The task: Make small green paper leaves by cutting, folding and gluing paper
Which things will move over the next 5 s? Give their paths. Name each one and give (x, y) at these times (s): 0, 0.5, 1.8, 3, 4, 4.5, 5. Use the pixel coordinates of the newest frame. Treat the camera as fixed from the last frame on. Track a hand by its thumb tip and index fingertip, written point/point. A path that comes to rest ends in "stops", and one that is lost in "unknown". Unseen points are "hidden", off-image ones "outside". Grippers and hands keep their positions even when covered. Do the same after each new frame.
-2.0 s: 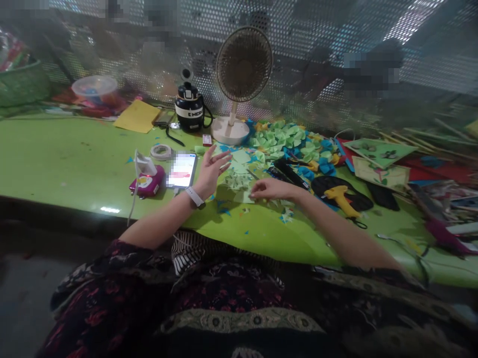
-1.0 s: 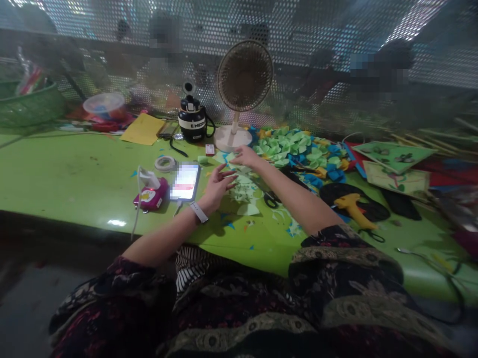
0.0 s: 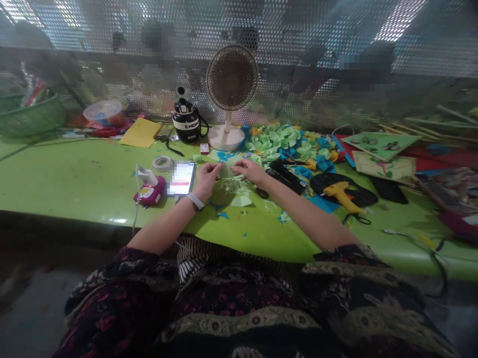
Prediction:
thin strip of white tape: (226, 167) (226, 170) (245, 185) stops
left hand: (224, 163)/(219, 169) (227, 167)/(222, 163) (244, 188)/(245, 171) (244, 189)/(245, 174) (242, 183)/(239, 171) (239, 182)/(235, 168) (241, 185)/(239, 171)
right hand: (228, 169)/(235, 170) (246, 172)/(251, 174) (244, 184)/(250, 187) (245, 183)/(251, 187) (244, 184)/(250, 189) (247, 181)/(252, 186) (244, 188)/(247, 189)

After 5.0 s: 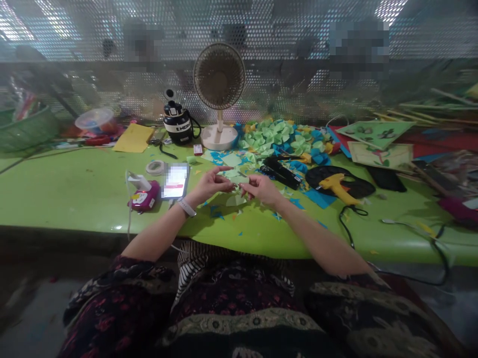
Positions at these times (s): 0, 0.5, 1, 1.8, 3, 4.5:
left hand: (233, 184)/(232, 170) (232, 184)/(231, 170) (228, 175)/(227, 165) (234, 182)/(229, 184) (234, 185)/(235, 185) (239, 192)/(238, 195)
right hand: (236, 187)/(240, 188) (245, 178)/(248, 183) (240, 184)/(246, 187) (241, 189)/(235, 187) (238, 182)/(242, 184) (238, 184)/(245, 191)

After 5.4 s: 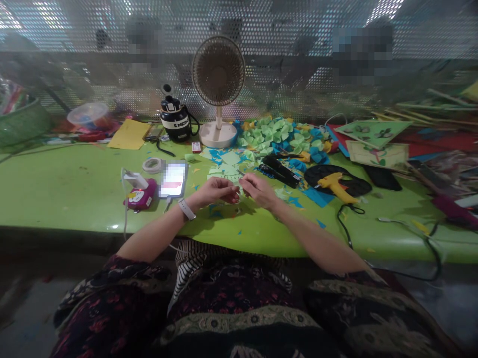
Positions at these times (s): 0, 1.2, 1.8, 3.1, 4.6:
black-handled scissors: (243, 173) (253, 181) (259, 178) (243, 187) (243, 185)
thin strip of white tape: (238, 191) (228, 185) (223, 184) stops
left hand: (239, 189)/(236, 195) (232, 175)/(229, 178) (229, 171)/(225, 174) (227, 170)/(223, 173) (226, 168)/(223, 172)
right hand: (238, 181)/(244, 189) (258, 189)/(261, 184) (263, 189)/(267, 187) (234, 193)/(243, 189) (234, 188)/(245, 191)

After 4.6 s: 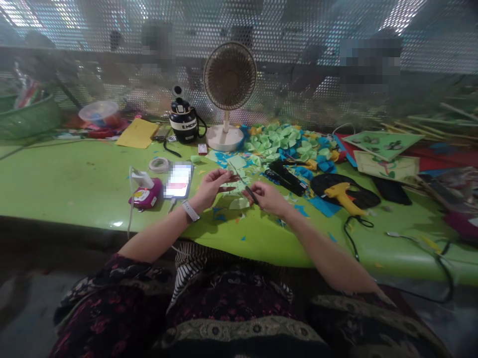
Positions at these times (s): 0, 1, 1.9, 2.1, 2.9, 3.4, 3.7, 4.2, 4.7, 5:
black-handled scissors: (249, 190) (249, 189) (250, 189) (250, 189) (257, 184) (255, 180) (254, 181) (256, 184) (248, 177) (248, 177)
left hand: (233, 172)/(229, 176) (233, 173)/(230, 176) (233, 173)/(230, 176) (233, 172)/(229, 175) (232, 171)/(228, 174) (230, 172)/(228, 171) (230, 174)/(229, 171) (230, 173)/(230, 174) (237, 183)/(238, 174) (240, 186)/(241, 176)
right hand: (240, 192)/(250, 196) (241, 193)/(251, 196) (241, 192)/(251, 195) (241, 192)/(252, 195) (247, 183)/(258, 188) (255, 188)/(261, 188) (256, 188)/(262, 186) (256, 190)/(263, 188) (242, 192)/(242, 187) (242, 190)/(242, 189)

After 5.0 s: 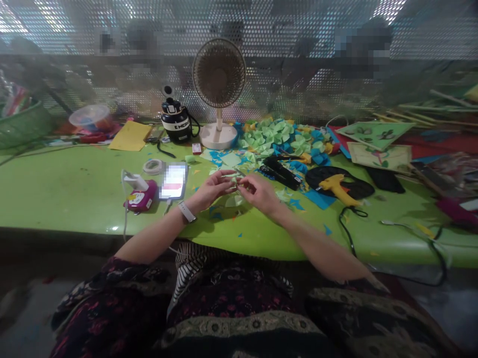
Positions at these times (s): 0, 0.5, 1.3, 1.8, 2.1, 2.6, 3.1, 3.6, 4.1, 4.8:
light green paper semicircle: (235, 200) (235, 200) (235, 200) (235, 200) (235, 200) (235, 200) (237, 200) (239, 190) stops
left hand: (234, 183)/(235, 174) (237, 188)/(236, 182) (235, 186)/(234, 184) (235, 187)/(234, 182) (235, 185)/(232, 184) (236, 188)/(232, 191) (229, 204)/(226, 201) (234, 189)/(235, 182) stops
right hand: (237, 187)/(238, 187) (241, 185)/(242, 187) (239, 185)/(242, 187) (239, 185)/(242, 189) (239, 184)/(242, 185) (242, 181)/(245, 182) (241, 200)/(244, 201) (242, 188)/(247, 190) stops

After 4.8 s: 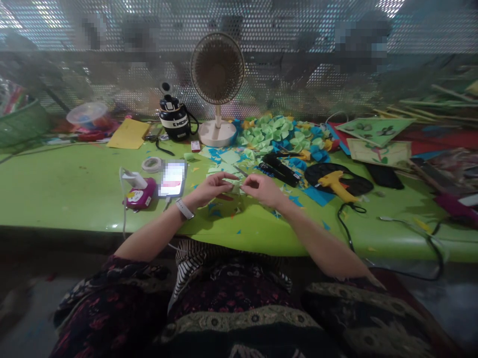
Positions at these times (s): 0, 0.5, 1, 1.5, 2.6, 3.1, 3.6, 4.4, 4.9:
left hand: (235, 187)/(237, 180) (236, 192)/(237, 179) (236, 190)/(238, 177) (235, 188)/(236, 175) (235, 186)/(230, 186) (235, 186)/(230, 185) (235, 186)/(230, 186) (234, 185)/(228, 184) (232, 185)/(226, 183)
right hand: (240, 188)/(245, 190) (240, 188)/(245, 190) (240, 188)/(244, 189) (240, 185)/(245, 179) stops

